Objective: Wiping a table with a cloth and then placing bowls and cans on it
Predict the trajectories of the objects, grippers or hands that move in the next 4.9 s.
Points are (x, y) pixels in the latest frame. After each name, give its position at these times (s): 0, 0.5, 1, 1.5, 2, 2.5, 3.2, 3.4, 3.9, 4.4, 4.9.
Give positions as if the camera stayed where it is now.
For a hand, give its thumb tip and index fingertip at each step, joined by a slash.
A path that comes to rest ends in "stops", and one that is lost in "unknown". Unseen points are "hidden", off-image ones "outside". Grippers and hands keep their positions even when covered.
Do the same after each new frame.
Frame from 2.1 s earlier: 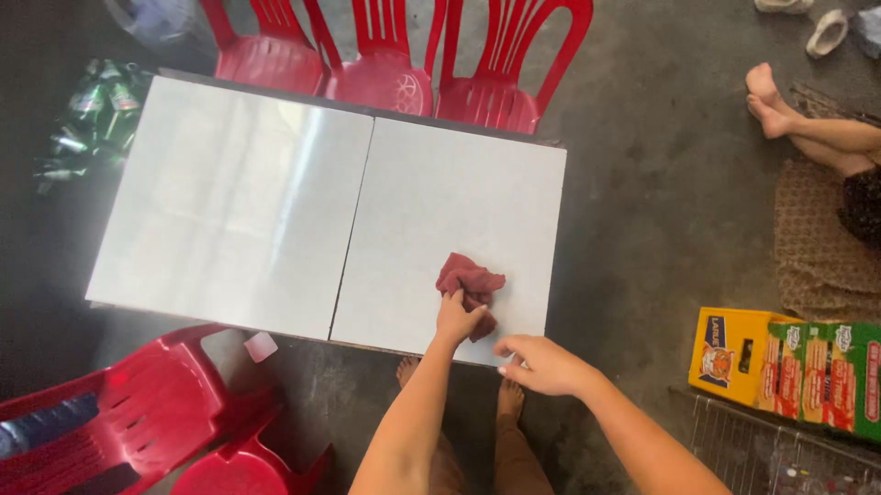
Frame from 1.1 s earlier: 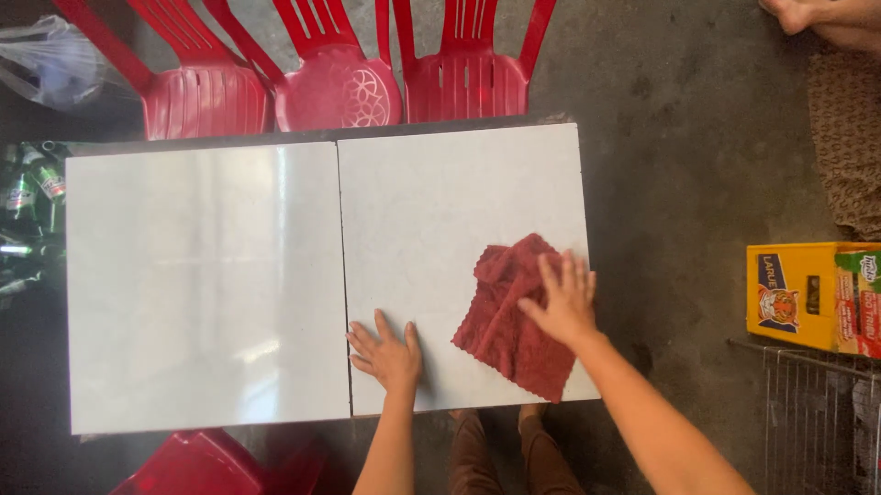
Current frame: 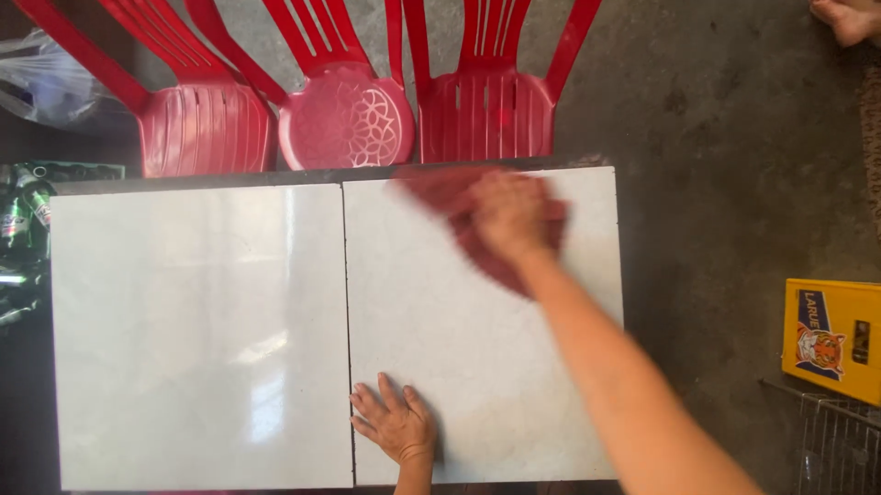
red cloth: (489, 220) (454, 393) (573, 217) (562, 386) (572, 305) (575, 228) (549, 319) (513, 202) (383, 320) (409, 305) (281, 418)
left hand: (407, 391)/(380, 376) (407, 400)/(384, 386) (406, 387)/(382, 372) (404, 389)/(382, 375) (410, 384)/(385, 373) (413, 379)/(389, 363) (419, 371)/(393, 357) (420, 374)/(392, 358) (421, 364)/(377, 358) (451, 312)/(410, 274) (293, 377)/(258, 381)
right hand: (482, 205)/(474, 190) (440, 397)/(423, 374) (549, 224)/(565, 191) (559, 411)/(547, 371) (550, 323)/(564, 289) (566, 218)/(589, 186) (548, 321)/(535, 294) (494, 197)/(519, 173) (498, 264)/(515, 237) stops

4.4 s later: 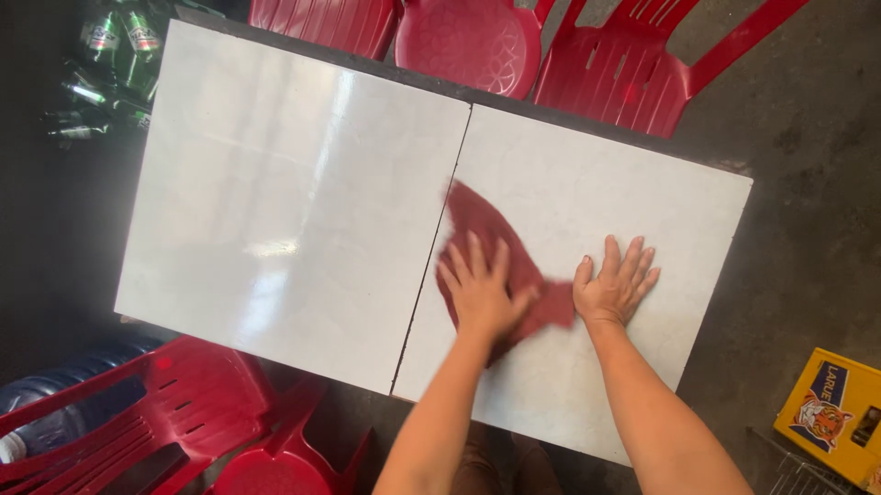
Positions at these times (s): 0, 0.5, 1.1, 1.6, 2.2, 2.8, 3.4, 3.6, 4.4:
red cloth: (496, 275) (331, 344) (333, 326) (415, 270) (300, 141) (361, 168) (244, 143) (257, 112) (241, 150)
left hand: (532, 295)/(502, 244) (347, 307)/(314, 301) (337, 324)/(314, 307) (464, 274)/(464, 242) (325, 125)/(317, 94) (403, 178)/(408, 149) (280, 115)/(246, 89) (286, 81)/(267, 51) (263, 108)/(217, 92)
right hand: (586, 262)/(611, 239) (586, 263)/(609, 242) (587, 253)/(611, 232) (589, 255)/(611, 233) (410, 222)/(424, 195) (406, 223)/(422, 201) (414, 218)/(428, 195) stops

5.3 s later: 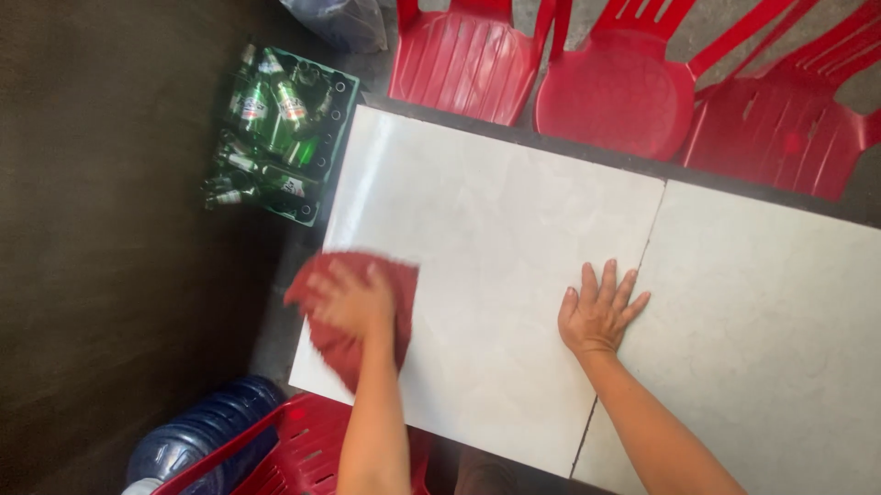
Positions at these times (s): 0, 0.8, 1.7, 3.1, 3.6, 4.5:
red cloth: (358, 309) (743, 382) (726, 313) (836, 335) outside (518, 449)
left hand: (373, 266)/(333, 261) (534, 374)/(507, 346) (582, 331)/(565, 307) (580, 344)/(569, 323) (578, 329)/(566, 307) (425, 382)/(437, 353)
right hand: (571, 292)/(587, 268) (706, 368)/(726, 346) (693, 291)/(709, 278) (801, 334)/(824, 305) (873, 440)/outside (487, 462)/(486, 441)

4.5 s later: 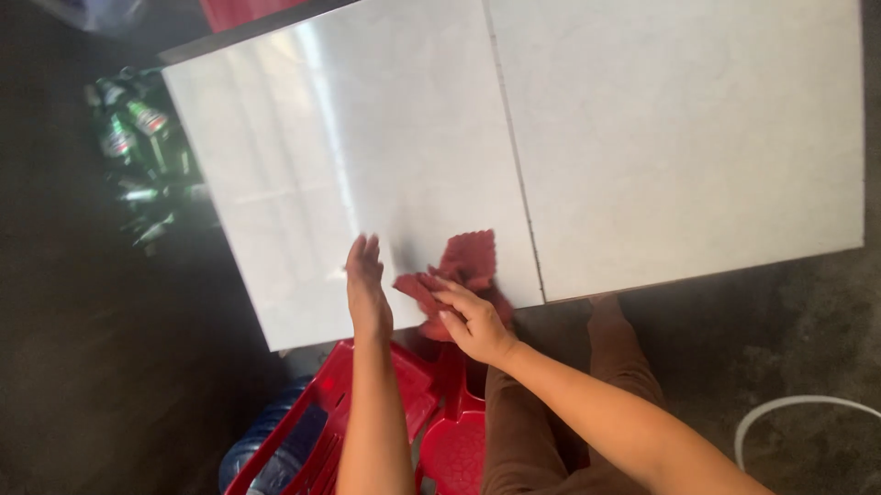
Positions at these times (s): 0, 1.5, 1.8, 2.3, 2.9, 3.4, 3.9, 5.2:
red cloth: (458, 285) (398, 257) (232, 132) (437, 72) (431, 84) (478, 272) (550, 199) outside
left hand: (346, 263)/(357, 237) (440, 264)/(417, 247) (280, 93)/(240, 94) (475, 107)/(462, 81) (484, 114)/(479, 76) (545, 291)/(526, 263) (564, 261)/(542, 204) (628, 187)/(609, 153)
right hand: (433, 309)/(424, 290) (539, 154)/(566, 117) (537, 155)/(562, 116) (538, 152)/(566, 116) (553, 149)/(572, 117) (562, 144)/(573, 114) (532, 239)/(539, 193) (812, 18)/outside

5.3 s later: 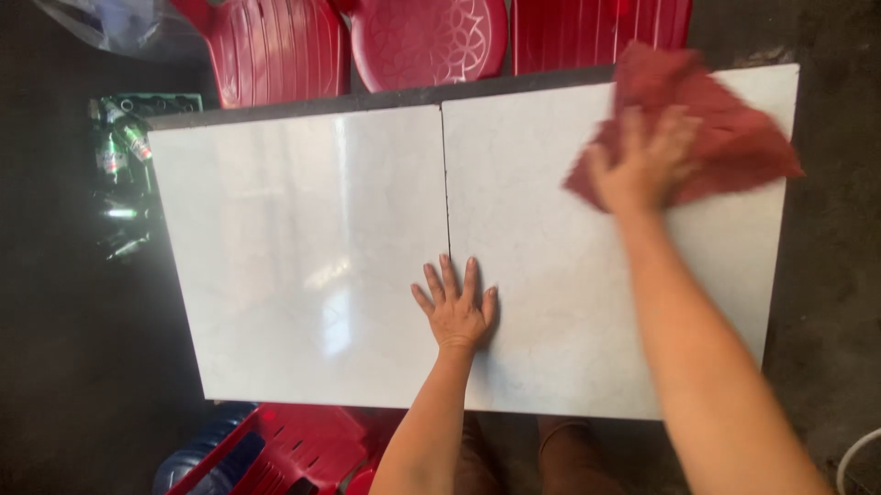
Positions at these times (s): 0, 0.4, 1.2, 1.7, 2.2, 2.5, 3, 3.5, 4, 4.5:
red cloth: (677, 135) (446, 175) (692, 357) (660, 134) (629, 193) (572, 109) (694, 185) (564, 311) (335, 272) (168, 312)
left hand: (492, 287)/(472, 258) (491, 294)/(472, 267) (489, 290)/(470, 261) (488, 292)/(472, 262) (489, 288)/(471, 258) (488, 286)/(470, 256) (482, 285)/(458, 257) (466, 295)/(449, 260) (225, 379)/(202, 368) (179, 397)/(184, 403)
right hand: (592, 150)/(632, 109) (432, 229)/(416, 196) (657, 399)/(662, 360) (580, 147)/(613, 108) (585, 238)/(593, 197) (506, 149)/(515, 105) (643, 230)/(664, 184) (509, 320)/(527, 293) (302, 301)/(296, 274) (172, 347)/(153, 340)

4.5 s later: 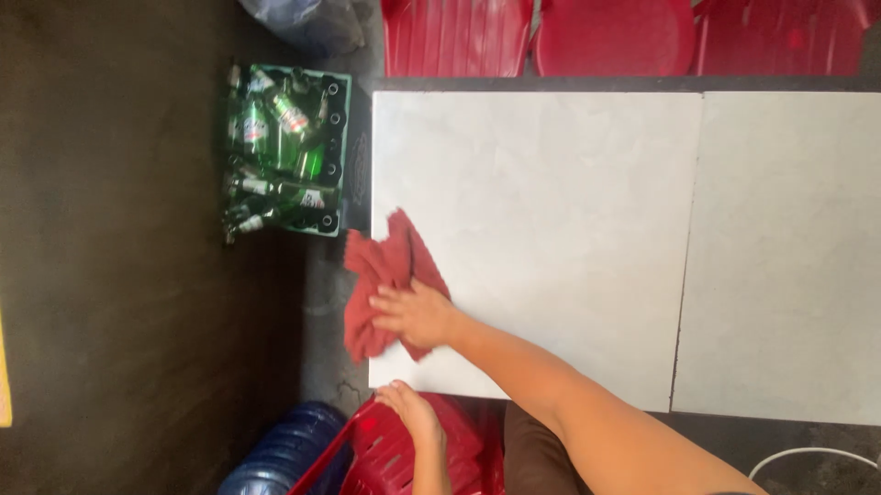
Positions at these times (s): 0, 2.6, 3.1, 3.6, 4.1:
red cloth: (394, 289) outside outside outside outside
right hand: (401, 327)/(379, 319) outside outside outside outside

